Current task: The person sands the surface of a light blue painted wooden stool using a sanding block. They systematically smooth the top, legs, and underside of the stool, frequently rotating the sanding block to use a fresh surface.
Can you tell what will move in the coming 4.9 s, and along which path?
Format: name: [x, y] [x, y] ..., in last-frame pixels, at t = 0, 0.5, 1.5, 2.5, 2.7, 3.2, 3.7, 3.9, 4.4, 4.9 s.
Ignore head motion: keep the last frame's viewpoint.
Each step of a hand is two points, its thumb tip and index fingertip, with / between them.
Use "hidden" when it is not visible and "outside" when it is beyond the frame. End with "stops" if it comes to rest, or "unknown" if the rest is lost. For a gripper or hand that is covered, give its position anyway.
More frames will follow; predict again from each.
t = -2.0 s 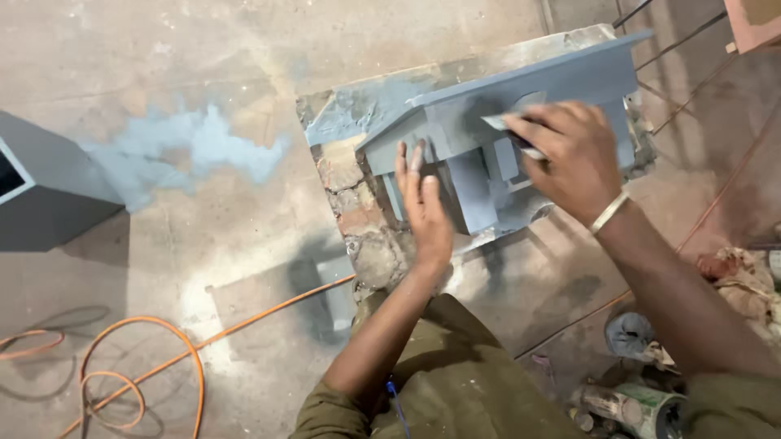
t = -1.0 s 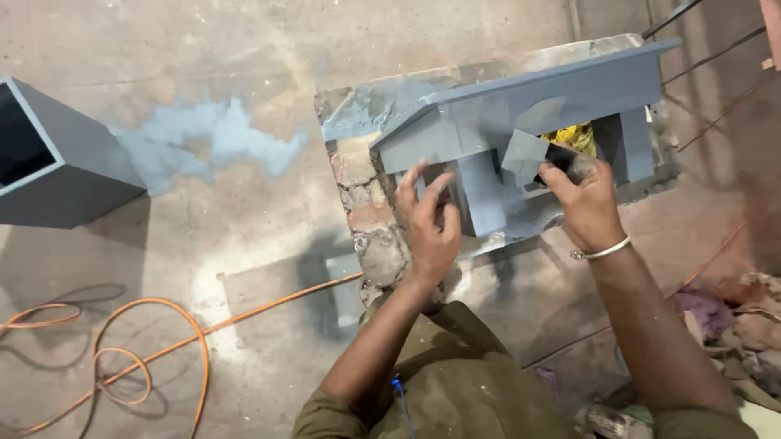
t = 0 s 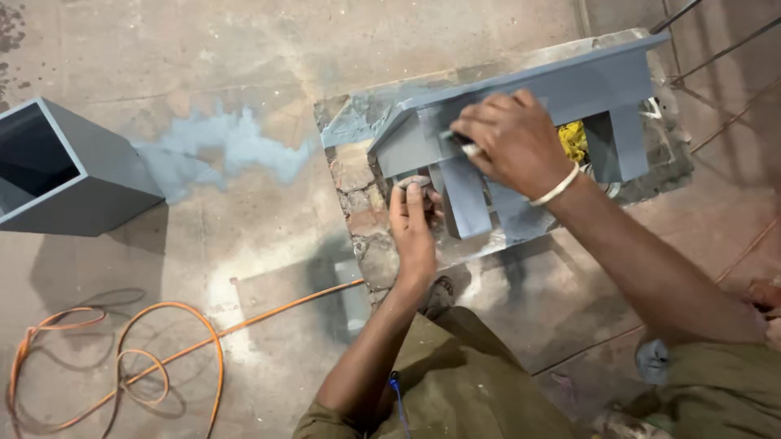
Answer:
flat metal scraper with black grip: [461, 141] [531, 111] [600, 92] [629, 88] [621, 83] [634, 89] [642, 84] [643, 122] [638, 84] [647, 152]
left hand: [415, 187]/[428, 185] [434, 180]/[452, 176] [472, 187]/[489, 187] [517, 182]/[534, 185] [533, 171]/[542, 169] [552, 153]/[553, 145] [552, 155]/[552, 147] [548, 156]/[550, 148] [549, 160]/[549, 150] [545, 159]/[555, 148]
right hand: [469, 155]/[456, 127] [543, 139]/[526, 111] [601, 112]/[587, 86] [625, 104]/[616, 78] [636, 115]/[623, 78] [638, 111]/[633, 79] [645, 99]/[639, 68] [658, 135]/[641, 105] [642, 101]/[637, 75] [668, 164]/[650, 145]

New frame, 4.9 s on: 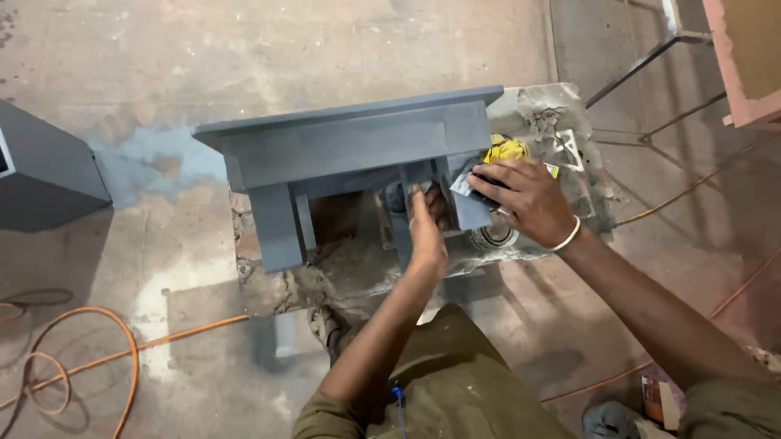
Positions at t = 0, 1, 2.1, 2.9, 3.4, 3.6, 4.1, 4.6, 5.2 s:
flat metal scraper with black grip: [476, 187] [471, 187] [475, 180] [512, 205] [324, 230] [289, 230] [298, 209] [290, 211] [296, 244]
left hand: [414, 191]/[437, 185] [408, 202]/[424, 195] [415, 202]/[439, 197] [403, 204]/[432, 200] [352, 235]/[368, 221] [302, 254]/[333, 238] [267, 234]/[324, 219] [269, 229]/[327, 218] [268, 227]/[328, 219]
right hand: [499, 200]/[473, 180] [488, 198]/[473, 175] [489, 203]/[473, 175] [513, 219]/[504, 198] [361, 238]/[330, 225] [314, 236]/[279, 231] [311, 219]/[293, 197] [308, 230]/[285, 202] [312, 256]/[297, 233]

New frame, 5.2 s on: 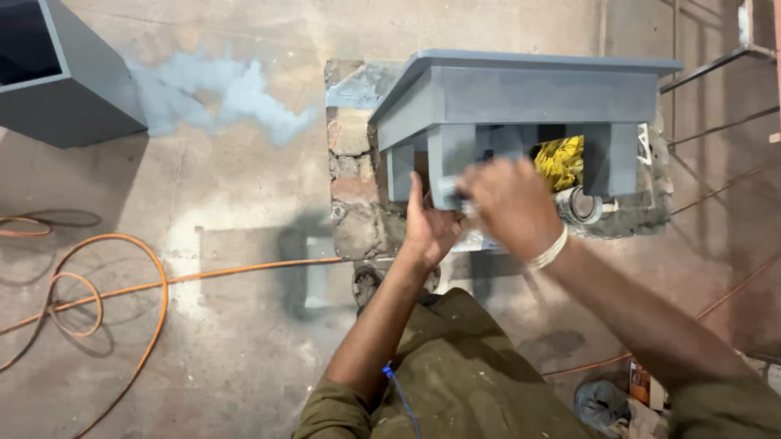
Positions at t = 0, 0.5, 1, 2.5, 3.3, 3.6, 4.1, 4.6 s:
flat metal scraper with black grip: [456, 193] [585, 180] [633, 144] [588, 115] [511, 149] [481, 166] [485, 158] [528, 199]
left hand: [410, 172]/[460, 174] [422, 192]/[465, 186] [526, 192]/[543, 198] [502, 170]/[523, 167] [445, 206]/[468, 208] [421, 194]/[445, 190] [416, 187]/[439, 181] [437, 213]/[425, 179]
right hand: [470, 207]/[461, 182] [590, 192]/[588, 180] [644, 175]/[641, 144] [590, 140]/[588, 107] [517, 153]/[513, 132] [508, 180]/[482, 162] [502, 179]/[487, 151] [528, 211]/[517, 200]

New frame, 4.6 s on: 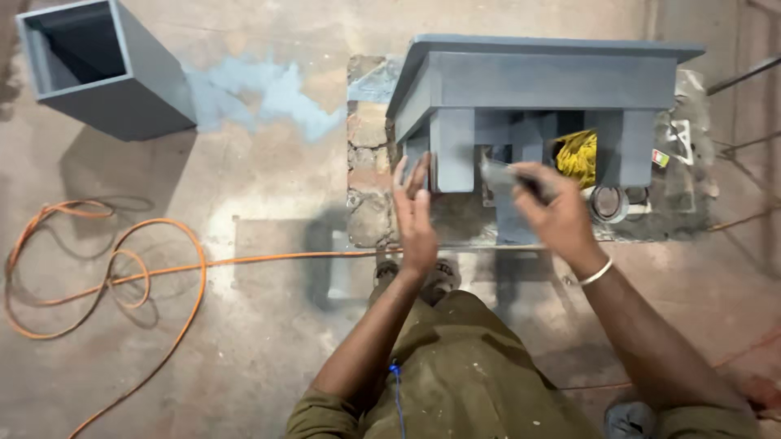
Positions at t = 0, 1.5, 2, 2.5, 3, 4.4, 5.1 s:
flat metal scraper with black grip: [512, 182] [471, 153] [468, 135] [466, 135] [476, 172] [462, 152] [523, 169]
left hand: [421, 193]/[411, 160] [429, 223]/[432, 210] [412, 202]/[427, 194] [412, 188]/[433, 177] [409, 187]/[434, 176] [402, 200]/[422, 188] [441, 201]/[449, 201]
right hand: [512, 194]/[501, 182] [471, 163]/[471, 138] [470, 143]/[467, 124] [460, 138]/[455, 126] [485, 179]/[477, 159] [468, 160]/[459, 150] [527, 176]/[521, 165]

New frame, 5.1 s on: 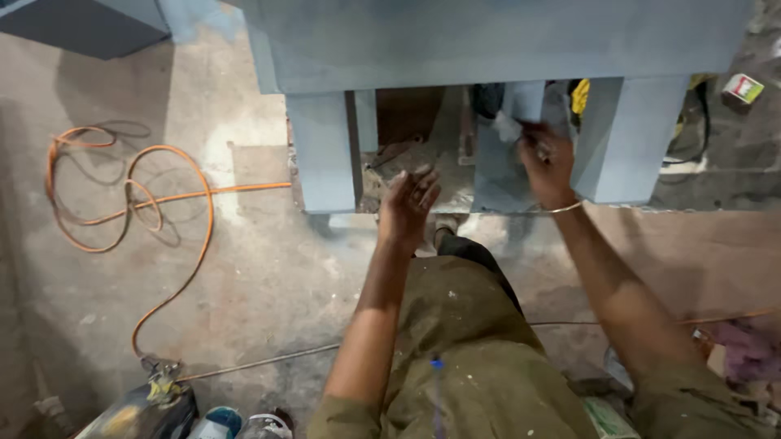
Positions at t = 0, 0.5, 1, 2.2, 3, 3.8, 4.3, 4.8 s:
flat metal scraper with black grip: [515, 129] [528, 115] [537, 93] hidden hidden [541, 150] [567, 207] [511, 220]
left hand: [400, 175]/[415, 169] [428, 164]/[452, 161] [436, 161]/[459, 159] [442, 149]/[461, 150] [447, 150]/[458, 156] [465, 155]/[472, 151] [513, 170]/[508, 148] [459, 260]/[480, 201]
right hand: [519, 139]/[514, 123] [547, 128]/[526, 117] [540, 112]/[529, 97] [569, 107]/[558, 98] [569, 114]/[561, 116] [541, 167]/[540, 150] [590, 189]/[592, 178] [530, 217]/[519, 205]

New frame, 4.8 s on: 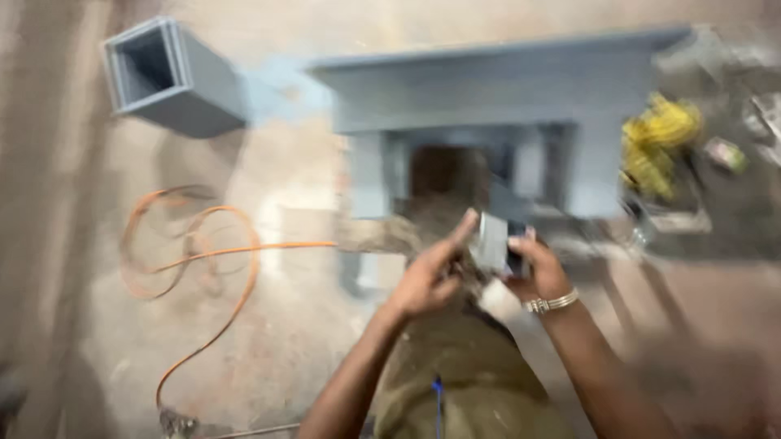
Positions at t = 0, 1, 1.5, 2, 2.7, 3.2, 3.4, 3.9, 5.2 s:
flat metal scraper with black grip: [500, 245] [295, 274] [250, 269] [227, 294] [261, 298] [269, 291] [268, 294] [264, 305] [233, 315]
left hand: [453, 275]/[465, 219] [232, 367]/[196, 331] [173, 341]/[175, 342] [152, 356]/[171, 352] [210, 336]/[198, 329] [212, 344]/[201, 332] [218, 345]/[203, 333] [217, 351]/[200, 345] [171, 374]/[174, 359]
right hand: [515, 242]/[506, 233] [293, 260]/[288, 271] [253, 258]/[253, 266] [227, 284]/[220, 288] [263, 281]/[256, 292] [273, 282]/[266, 285] [271, 281]/[265, 289] [267, 292]/[257, 297] [235, 301]/[223, 300]

